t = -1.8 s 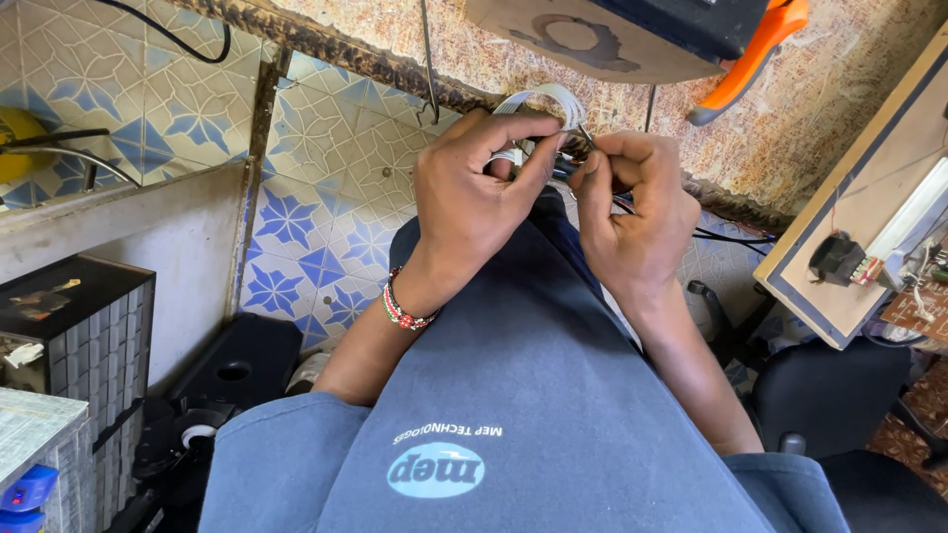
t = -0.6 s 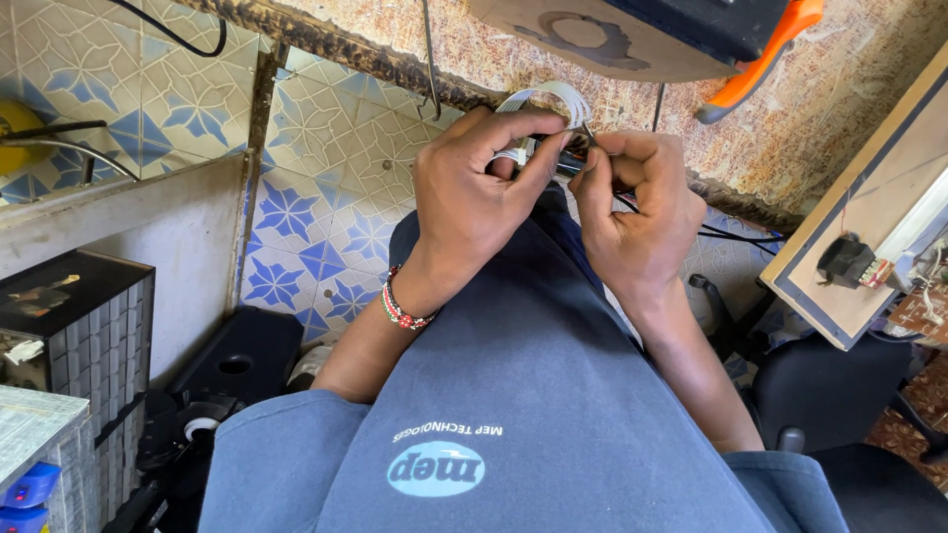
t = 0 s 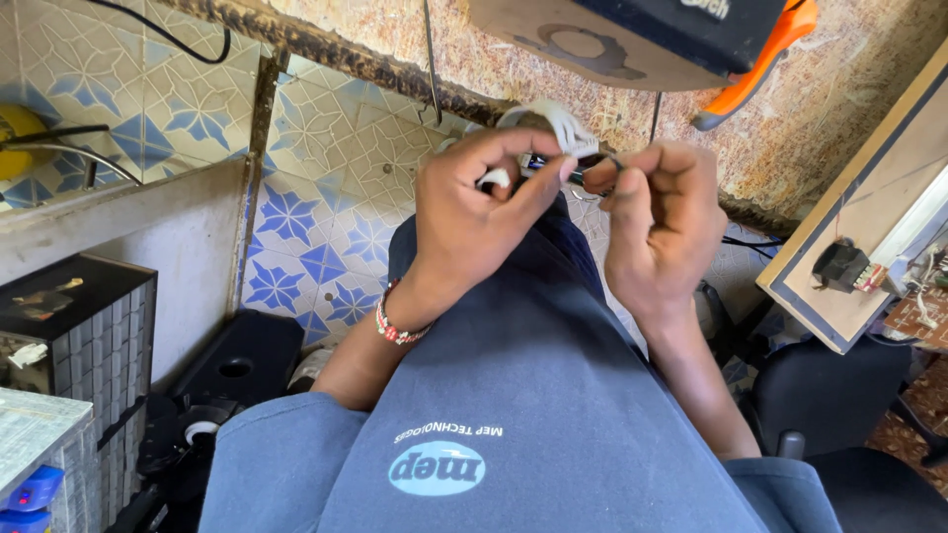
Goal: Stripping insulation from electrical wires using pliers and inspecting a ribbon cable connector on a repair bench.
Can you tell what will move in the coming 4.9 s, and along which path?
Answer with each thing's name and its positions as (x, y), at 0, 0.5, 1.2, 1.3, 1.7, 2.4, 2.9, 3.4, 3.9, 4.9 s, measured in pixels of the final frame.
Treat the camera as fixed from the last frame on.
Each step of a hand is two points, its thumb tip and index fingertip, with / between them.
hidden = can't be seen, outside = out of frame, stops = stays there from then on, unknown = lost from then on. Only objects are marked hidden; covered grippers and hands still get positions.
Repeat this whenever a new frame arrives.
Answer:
white ribbon cable with connectors: (560, 121) (577, 189) (569, 225) (567, 225) (558, 228) (563, 236) (543, 232) (543, 237) (555, 247) (565, 239)
small metal blade: (612, 158) (624, 229) hidden hidden hidden hidden (639, 276) (615, 271) (607, 280) (604, 285)
left hand: (567, 167)/(555, 146) (585, 247)/(575, 208) (595, 271)/(596, 245) (594, 274)/(597, 252) (592, 277)/(585, 271) (602, 290)/(589, 287) (576, 268)/(534, 282) (580, 275)/(554, 280) (583, 289)/(560, 289) (584, 282)/(565, 284)
right hand: (633, 171)/(625, 165) (641, 250)/(651, 212) (622, 262)/(632, 246) (625, 262)/(635, 248) (620, 266)/(622, 252) (623, 266)/(616, 256) (660, 299)/(675, 272) (631, 292)/(642, 270) (634, 287)/(619, 272) (624, 288)/(617, 260)

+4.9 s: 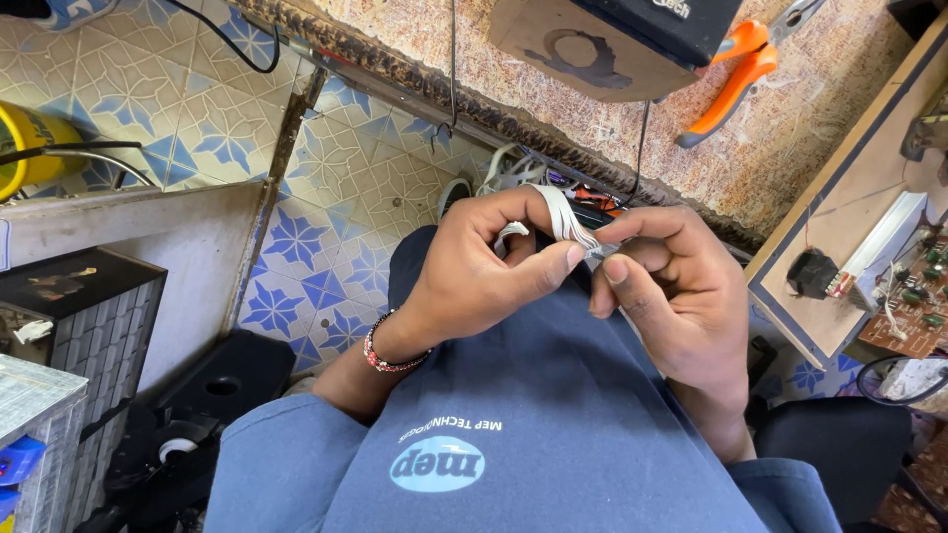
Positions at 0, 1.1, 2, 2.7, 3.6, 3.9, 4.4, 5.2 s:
white ribbon cable with connectors: (563, 215) (564, 206) (604, 213) (623, 219) (547, 133) stops
small metal blade: (595, 259) hidden hidden (647, 229) (577, 149) (577, 172) (581, 151) (579, 152)
left hand: (578, 251)/(561, 255) (574, 235)/(585, 220) (591, 255)/(593, 234) (585, 251)/(596, 242) (556, 160)/(558, 148) (560, 152)/(559, 153) stops
right hand: (614, 260)/(608, 239) (597, 227)/(616, 229) (621, 241)/(609, 242) (661, 235)/(649, 243) (612, 174)/(595, 152) (601, 173)/(604, 166) (597, 158)/(603, 154) (594, 160)/(597, 155)

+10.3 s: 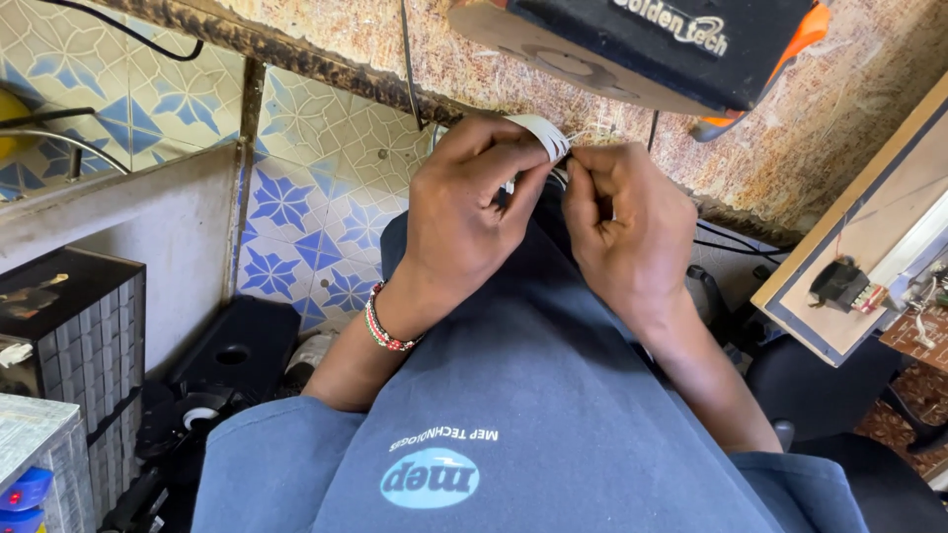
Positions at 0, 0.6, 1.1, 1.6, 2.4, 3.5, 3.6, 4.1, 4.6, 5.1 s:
white ribbon cable with connectors: (544, 133) (548, 121) (537, 224) (561, 291) (600, 436) (657, 448) (648, 444) (677, 360) (675, 347) (677, 390)
small metal blade: hidden (568, 145) (627, 240) hidden hidden hidden hidden hidden hidden (650, 424)
left hand: (547, 147)/(548, 160) (554, 144)/(548, 147) (564, 265)/(545, 246) (583, 344)/(581, 330) (646, 440)/(633, 425) (631, 440)/(628, 399) (633, 429)/(651, 373) (637, 402)/(655, 368) (625, 413)/(646, 377) (620, 447)/(651, 406)
right hand: (582, 159)/(578, 155) (585, 167)/(584, 162) (633, 272)/(637, 252) (628, 325)/(643, 299) (687, 415)/(670, 361) (843, 518)/(904, 511) outside (768, 440)/(787, 409) (697, 452)/(729, 409) (669, 452)/(682, 422)

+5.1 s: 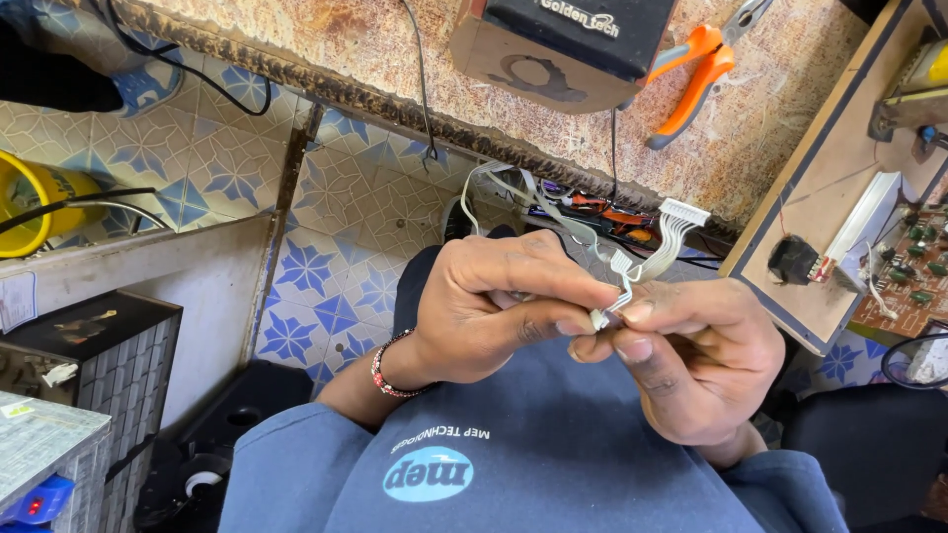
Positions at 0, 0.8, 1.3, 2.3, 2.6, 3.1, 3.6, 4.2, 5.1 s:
white ribbon cable with connectors: (628, 278) (629, 295) (629, 299) (626, 303) (625, 303) (630, 307) (638, 314) stops
small metal blade: (615, 320) (618, 338) (622, 346) (622, 354) (626, 353) (635, 363) (636, 375) stops
left hand: (586, 323)/(608, 289) (585, 339)/(615, 316) (588, 340)/(620, 320) (593, 351)/(612, 329) (597, 355)/(619, 334) (600, 361)/(615, 339) (597, 371)/(620, 352) stops
right hand: (631, 340)/(640, 315) (631, 357)/(644, 334) (633, 370)/(632, 342) (629, 377)/(635, 344) (638, 373)/(637, 344) (647, 384)/(643, 354) (654, 388)/(636, 366) (652, 388)/(649, 362) (652, 397)/(646, 368)

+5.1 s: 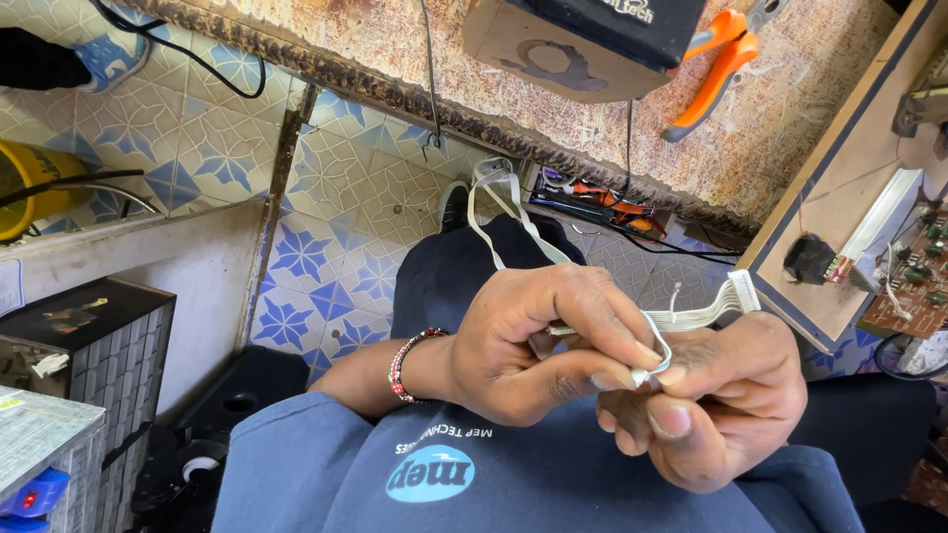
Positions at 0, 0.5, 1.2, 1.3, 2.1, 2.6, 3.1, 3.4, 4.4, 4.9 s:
small metal blade: (653, 382) (662, 381) (664, 375) (660, 373) (663, 365) (652, 351) stops
left hand: (616, 375)/(639, 359) (621, 372)/(647, 352) (626, 371)/(652, 357) (623, 370)/(651, 356) (626, 360)/(652, 349) (620, 353)/(634, 335) (606, 340)/(620, 321) (613, 349)/(624, 330) (615, 350)/(624, 329) (626, 352)/(636, 327)
right hand: (673, 405)/(668, 375) (687, 404)/(692, 371) (685, 394)/(683, 366) (685, 394)/(682, 366) (686, 391)/(685, 363) (680, 372)/(675, 350) (667, 359)/(666, 344) (670, 362)/(666, 347) (670, 363)/(666, 350) (679, 364)/(673, 348)

